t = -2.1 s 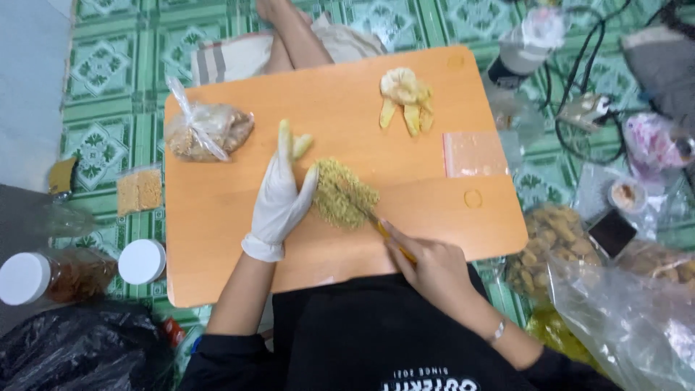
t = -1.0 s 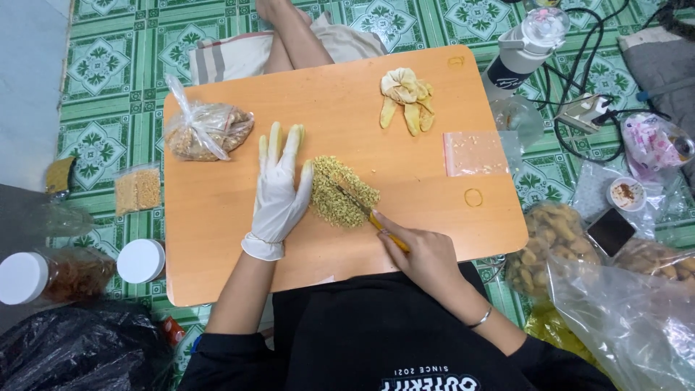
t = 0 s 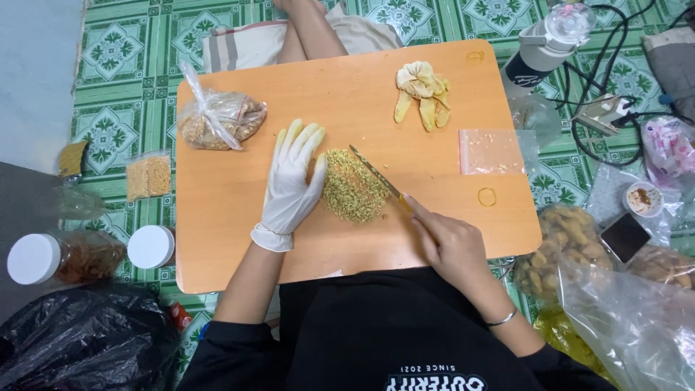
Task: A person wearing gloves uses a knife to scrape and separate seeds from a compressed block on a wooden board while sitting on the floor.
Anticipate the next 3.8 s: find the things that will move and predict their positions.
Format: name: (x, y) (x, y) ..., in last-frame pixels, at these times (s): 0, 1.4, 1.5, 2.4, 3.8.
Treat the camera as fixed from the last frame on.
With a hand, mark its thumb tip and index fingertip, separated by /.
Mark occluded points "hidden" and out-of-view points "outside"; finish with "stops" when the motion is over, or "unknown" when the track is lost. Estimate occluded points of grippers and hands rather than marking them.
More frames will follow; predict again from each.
yellow-handled knife: (397, 195) (410, 189) (406, 194) (403, 192) (394, 212)
right hand: (419, 223)/(409, 198) (427, 210)/(422, 188) (424, 213)/(417, 192) (422, 213)/(413, 189) (416, 229)/(405, 211)

